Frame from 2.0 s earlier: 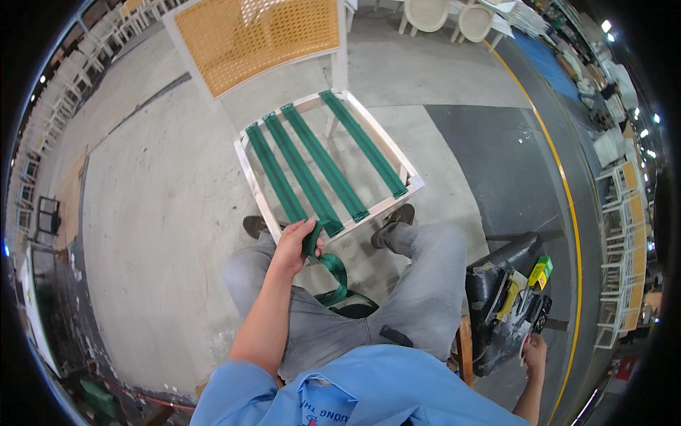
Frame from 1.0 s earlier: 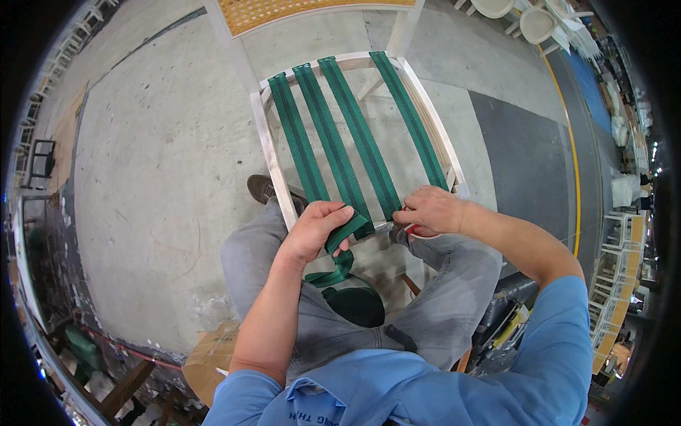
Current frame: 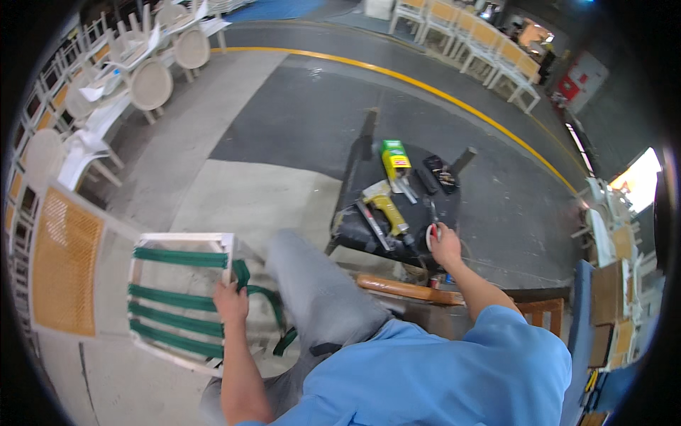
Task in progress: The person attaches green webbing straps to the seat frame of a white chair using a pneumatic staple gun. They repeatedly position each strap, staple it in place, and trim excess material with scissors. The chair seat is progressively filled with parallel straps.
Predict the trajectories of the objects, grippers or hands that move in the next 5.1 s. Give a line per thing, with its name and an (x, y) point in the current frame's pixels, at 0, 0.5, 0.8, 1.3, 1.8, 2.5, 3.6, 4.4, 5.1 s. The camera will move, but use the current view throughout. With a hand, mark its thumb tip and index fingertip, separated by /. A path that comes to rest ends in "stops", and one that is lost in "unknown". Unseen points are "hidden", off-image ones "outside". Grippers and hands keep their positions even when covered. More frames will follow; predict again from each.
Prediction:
long green webbing strap: (259, 290) (255, 310) (257, 316) (209, 334) (213, 329) (206, 327) (205, 305) (216, 316) (210, 304)
red-and-white handled scissors: (434, 226) (423, 235) stops
yellow pneumatic staple gun: (385, 213) (376, 213) (376, 208) (376, 208) (376, 208) (376, 208) (376, 208) (385, 207) (163, 246)
left hand: (246, 287)/(236, 282) (267, 311)/(265, 318) (249, 309)/(257, 318) (162, 329)/(168, 328) (186, 327)/(188, 324) (183, 317)/(177, 315) (166, 283)/(151, 275) (163, 286)/(148, 275) (167, 281)/(152, 273)
right hand: (431, 236)/(440, 222) (368, 216)/(368, 201) (253, 278)/(247, 270) (258, 338)/(252, 332) (197, 314)/(193, 310) (180, 304)/(176, 302) (154, 262)/(155, 261) (380, 212)/(389, 201) (152, 250)/(161, 248)

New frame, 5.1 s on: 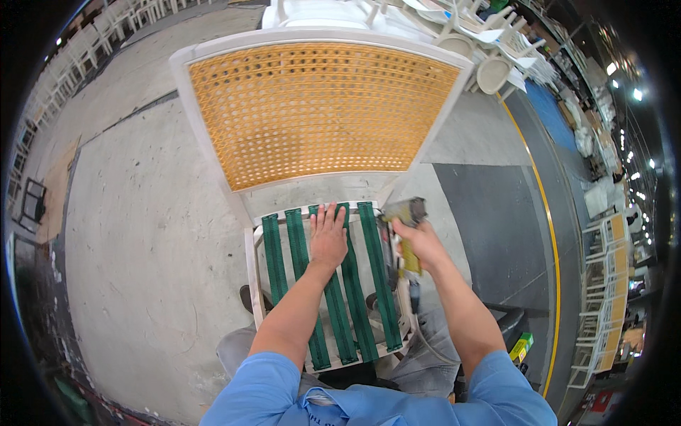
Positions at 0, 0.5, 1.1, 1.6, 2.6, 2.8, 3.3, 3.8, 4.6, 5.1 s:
long green webbing strap: (355, 293) (355, 289) (354, 288) (354, 289) (347, 302) (351, 286) (355, 303) (355, 297) (353, 303) (347, 279)
yellow pneumatic staple gun: (405, 234) (362, 219) (356, 220) (354, 224) (531, 339) (527, 374) (489, 360) (491, 366) stops
left hand: (344, 229)/(342, 207) (343, 230)/(340, 208) (338, 230)/(331, 222) (337, 230)/(330, 220) (327, 209)/(313, 203) (340, 204)/(351, 205) (367, 331)/(374, 336) (366, 325)/(373, 324) (373, 341)/(378, 348) (371, 329)/(370, 303)
right hand: (394, 223)/(394, 224) (345, 203)/(349, 209) (340, 204)/(345, 214) (339, 208)/(344, 216) (529, 316)/(526, 315) (529, 354)/(522, 357) (500, 346)/(493, 350) (508, 347)/(514, 339) (357, 335)/(359, 336) (358, 334)/(358, 329)

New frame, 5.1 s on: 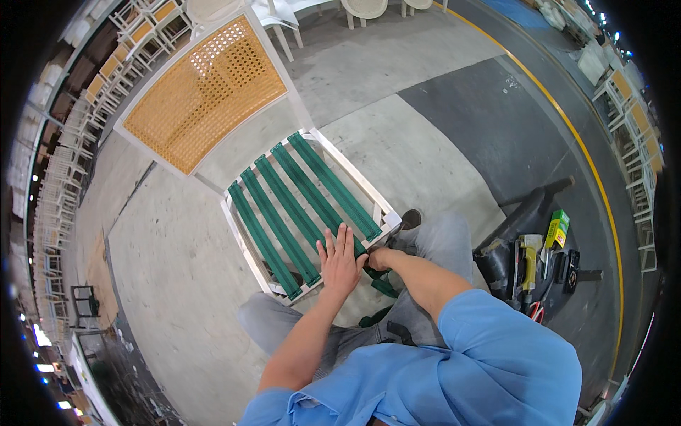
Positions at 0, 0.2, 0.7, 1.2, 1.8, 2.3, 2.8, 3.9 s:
long green webbing strap: (332, 218) (333, 212) (332, 215) (331, 223) (330, 248) (330, 237) (367, 245) (338, 221)
yellow pneumatic staple gun: (528, 262) (528, 262) (528, 262) (528, 262) (528, 262) (528, 262) (528, 262) (465, 234)
left hand: (365, 255)/(350, 229) (367, 253)/(355, 223) (365, 256)/(354, 226) (362, 267)/(352, 252) (352, 262)/(360, 262) (345, 254)/(352, 250) (378, 226)/(384, 226) (345, 233)/(352, 236)
right hand: (373, 270)/(375, 266) (376, 267)/(377, 264) (373, 238)/(356, 252) (359, 225)/(343, 236) (363, 227)/(350, 237) (355, 232)/(349, 242) (481, 230)/(482, 230) (448, 233)/(451, 220)

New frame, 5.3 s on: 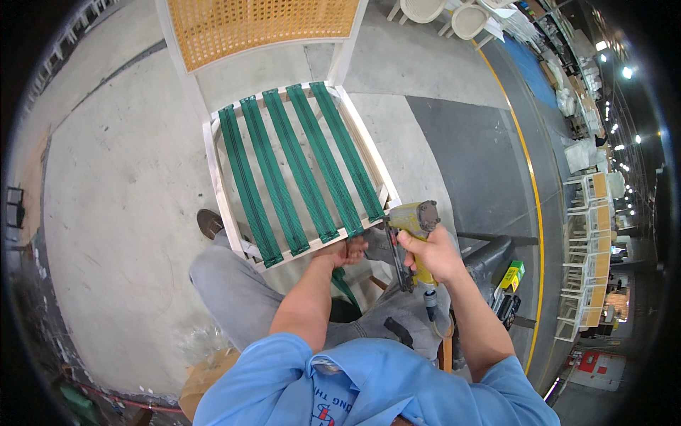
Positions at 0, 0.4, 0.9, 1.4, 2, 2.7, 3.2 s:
long green webbing strap: (343, 199) (355, 221) (346, 208) (344, 208) (335, 214) (329, 232) (330, 235)
yellow pneumatic staple gun: (415, 243) (423, 252) (392, 241) (384, 244) (509, 280) (473, 292) (472, 296)
left hand: (351, 231)/(360, 242) (366, 258)/(372, 255) (347, 202)/(354, 209) (345, 200)/(354, 208) (336, 207)/(342, 211) (316, 237)/(315, 240) (318, 242)/(315, 239)
right hand: (397, 236)/(399, 240) (408, 244)/(408, 245) (373, 234)/(377, 234) (364, 239)/(369, 238) (511, 267)/(506, 267) (483, 292)/(483, 296) (505, 316)/(516, 315)

